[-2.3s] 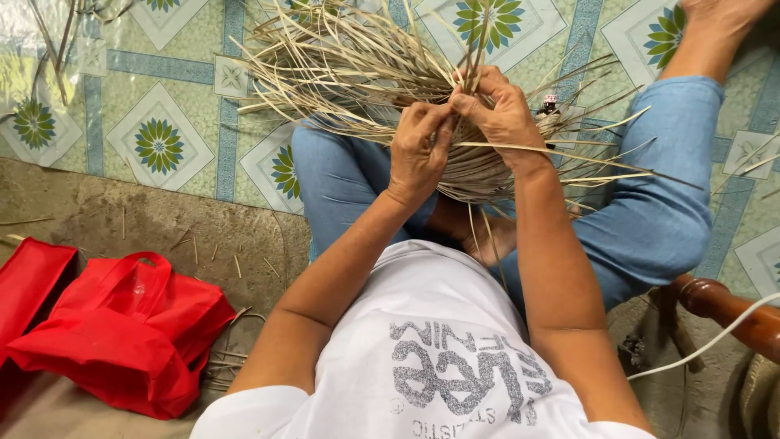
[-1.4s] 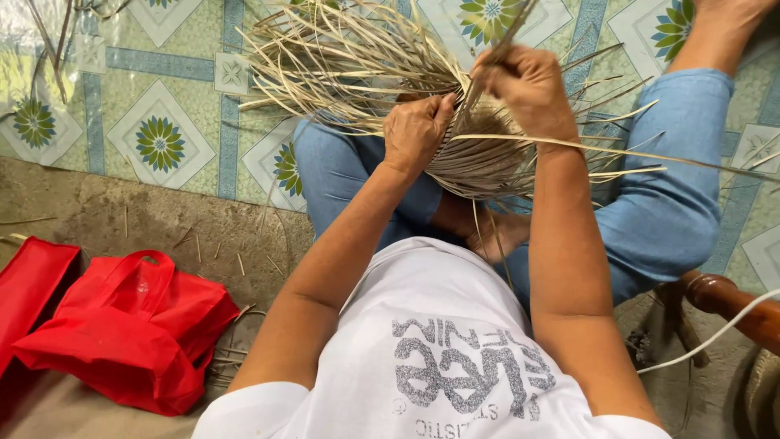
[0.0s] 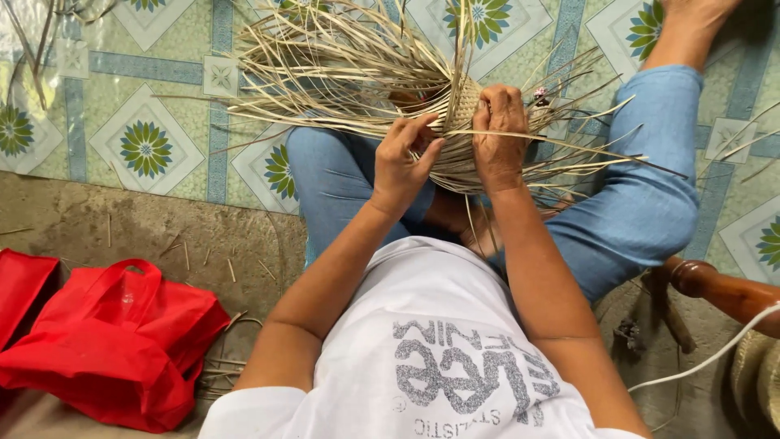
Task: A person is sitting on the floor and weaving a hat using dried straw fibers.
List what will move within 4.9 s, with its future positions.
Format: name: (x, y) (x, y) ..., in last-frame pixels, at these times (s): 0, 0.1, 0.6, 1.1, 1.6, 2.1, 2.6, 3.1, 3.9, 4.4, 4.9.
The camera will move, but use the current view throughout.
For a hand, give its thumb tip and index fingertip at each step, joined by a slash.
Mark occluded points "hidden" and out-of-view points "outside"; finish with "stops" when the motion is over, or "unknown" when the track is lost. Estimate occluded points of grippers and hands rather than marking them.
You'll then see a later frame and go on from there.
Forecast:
left hand: (444, 138)/(438, 113) (446, 137)/(443, 116) (444, 138)/(451, 131) (445, 147)/(450, 137) (450, 135)/(455, 129) (451, 134)/(451, 117) (447, 132)/(454, 130) (450, 136)/(457, 130) (453, 129)/(453, 115) (450, 133)/(457, 126) (455, 133)/(458, 125)
right hand: (484, 104)/(481, 104) (485, 103)/(480, 106) (453, 137)/(451, 135) (452, 136)/(444, 128) (472, 125)/(475, 124) (660, 85)/(652, 95) (457, 134)/(462, 128) (461, 128)/(452, 124) (645, 85)/(651, 74) (462, 124)/(463, 127) (460, 115)/(457, 125)

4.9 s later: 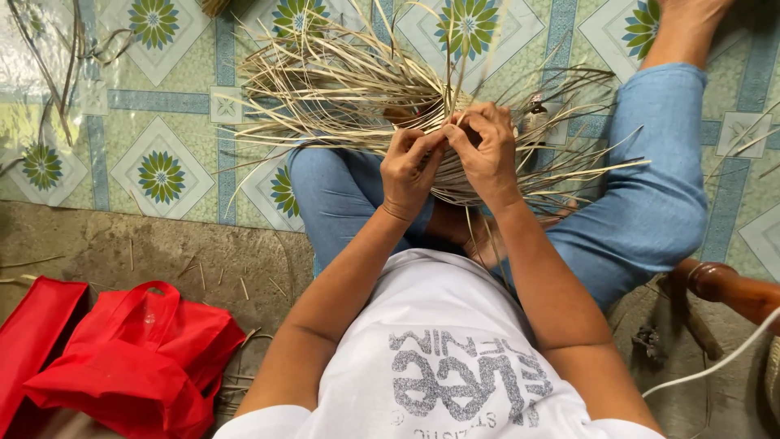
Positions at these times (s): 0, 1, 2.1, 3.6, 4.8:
right hand: (447, 123)/(446, 133) (464, 135)/(461, 123) (470, 126)/(462, 123) (539, 101)/(542, 105) (451, 123)/(450, 114)

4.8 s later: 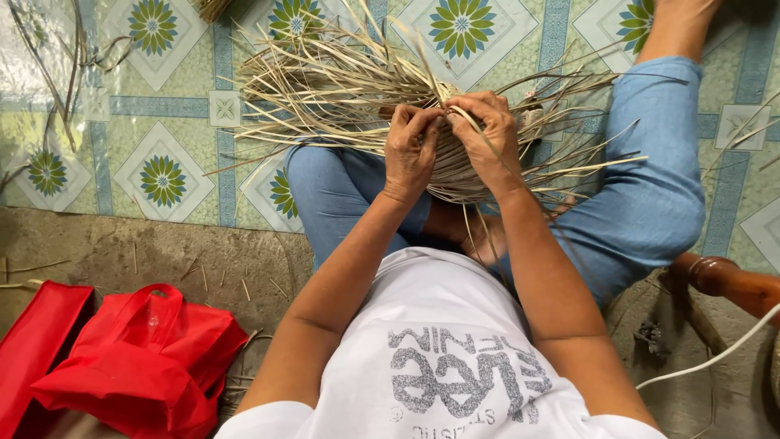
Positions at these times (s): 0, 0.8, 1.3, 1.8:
right hand: (447, 116)/(446, 107) (452, 116)/(447, 109) (518, 97)/(516, 102) (529, 86)/(520, 78)

